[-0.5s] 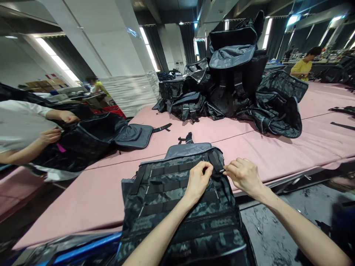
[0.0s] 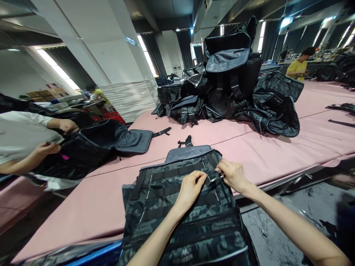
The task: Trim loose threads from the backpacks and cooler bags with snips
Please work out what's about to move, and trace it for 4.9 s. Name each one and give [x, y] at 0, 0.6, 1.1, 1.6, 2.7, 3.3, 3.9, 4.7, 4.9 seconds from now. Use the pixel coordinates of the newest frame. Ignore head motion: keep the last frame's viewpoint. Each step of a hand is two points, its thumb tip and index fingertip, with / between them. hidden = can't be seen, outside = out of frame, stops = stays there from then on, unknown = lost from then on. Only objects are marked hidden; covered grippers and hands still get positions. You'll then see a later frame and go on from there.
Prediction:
dark camouflage backpack with grey lining: [183, 216] [180, 209] [180, 208] [180, 211] [180, 223] [167, 220] [164, 220] [160, 221] [158, 222]
small black thread snips: [218, 177] [232, 152] [228, 159] [223, 166] [174, 175] [140, 192] [140, 184] [137, 184] [136, 184]
left hand: [205, 176]/[207, 180] [215, 161]/[217, 161] [213, 161]/[215, 159] [205, 169]/[209, 167] [131, 201]/[135, 188] [126, 199]/[132, 189] [131, 189]/[137, 182] [123, 191]/[133, 189] [123, 191]/[133, 189]
right hand: [217, 168]/[219, 171] [221, 155]/[224, 158] [222, 156]/[221, 158] [218, 172]/[216, 167] [166, 180]/[169, 179] [135, 192]/[137, 195] [133, 187]/[136, 188] [138, 184]/[140, 180] [133, 186]/[138, 182]

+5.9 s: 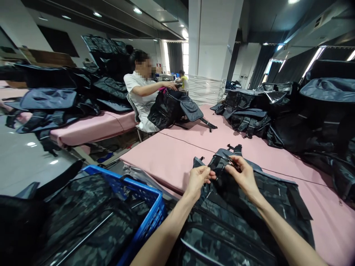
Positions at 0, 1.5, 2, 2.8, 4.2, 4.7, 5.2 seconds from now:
small black thread snips: [233, 163] [225, 167] [231, 168] [227, 167] [216, 173] stops
left hand: [212, 168]/[212, 174] [216, 177]/[220, 174] [219, 177]/[216, 176] [206, 176]/[208, 170] [209, 175]/[209, 176] stops
right hand: [229, 166]/[229, 162] [218, 169]/[222, 175] [221, 171]/[221, 170] [221, 167]/[222, 169] [218, 173]/[218, 171] stops

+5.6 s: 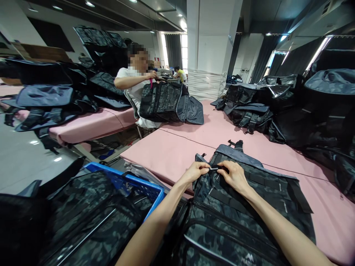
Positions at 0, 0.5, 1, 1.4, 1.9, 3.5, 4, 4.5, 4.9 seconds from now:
dark camouflage backpack with grey lining: [242, 220] [242, 221] [241, 220] [242, 220] [242, 220] [246, 192] [243, 182] [240, 168] [250, 183]
small black thread snips: [216, 168] [230, 163] [219, 169] [218, 170] [218, 169] hidden hidden [335, 259] [335, 219]
left hand: [211, 171]/[211, 171] [211, 171]/[213, 168] [206, 166]/[208, 169] [209, 173]/[212, 170] [208, 173]/[211, 171] unknown
right hand: [219, 170]/[218, 168] [229, 162]/[228, 160] [223, 170]/[223, 167] [221, 170]/[220, 168] [220, 170]/[219, 168] [214, 161]/[226, 164] unknown

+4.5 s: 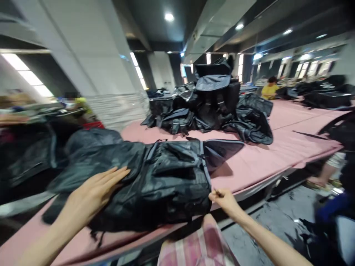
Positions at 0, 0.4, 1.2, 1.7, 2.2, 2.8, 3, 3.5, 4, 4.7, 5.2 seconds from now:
dark camouflage backpack with grey lining: [139, 183] [139, 192] [145, 190] [145, 189] [146, 195] [149, 190] [150, 191] [147, 193] [143, 192] [152, 194] [151, 195]
small black thread snips: [219, 194] [208, 171] [214, 170] [201, 172] [215, 162] [212, 171] [208, 172] [192, 181] [212, 164] [210, 181] [196, 153]
right hand: [208, 198]/[214, 203] [197, 174]/[199, 176] [204, 175]/[207, 178] [201, 173]/[202, 173] [209, 165]/[210, 166] [202, 173]/[207, 178] [204, 176]/[206, 170] [194, 179]/[196, 180] [202, 166]/[202, 169] [200, 183]/[202, 191] [198, 155]/[198, 152]

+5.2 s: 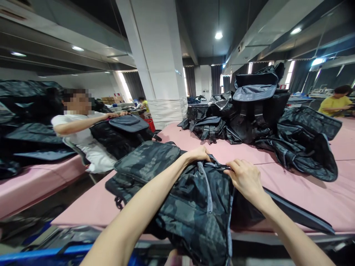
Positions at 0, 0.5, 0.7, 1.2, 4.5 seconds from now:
left hand: [209, 162]/[212, 162] [210, 161]/[212, 161] [207, 170]/[214, 162] [206, 200]/[216, 188] unknown
right hand: [226, 169]/[227, 167] [225, 168]/[226, 167] [228, 172]/[228, 172] [243, 218]/[246, 207] unknown

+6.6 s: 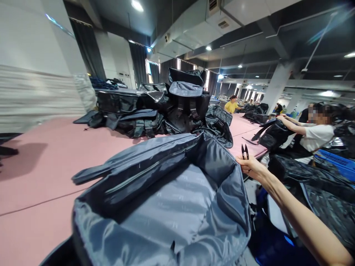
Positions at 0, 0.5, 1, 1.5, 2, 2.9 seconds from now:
dark camouflage backpack with grey lining: [164, 203] [152, 209] [132, 239] [135, 242] [136, 233] [134, 238]
small black thread snips: [245, 153] [217, 140] [195, 140] [174, 149] [163, 147] [151, 159]
right hand: [234, 161]/[241, 164] [213, 146]/[211, 141] [192, 149]/[194, 151] [176, 155]/[172, 159] [168, 150]/[166, 145] [158, 154]/[161, 154]

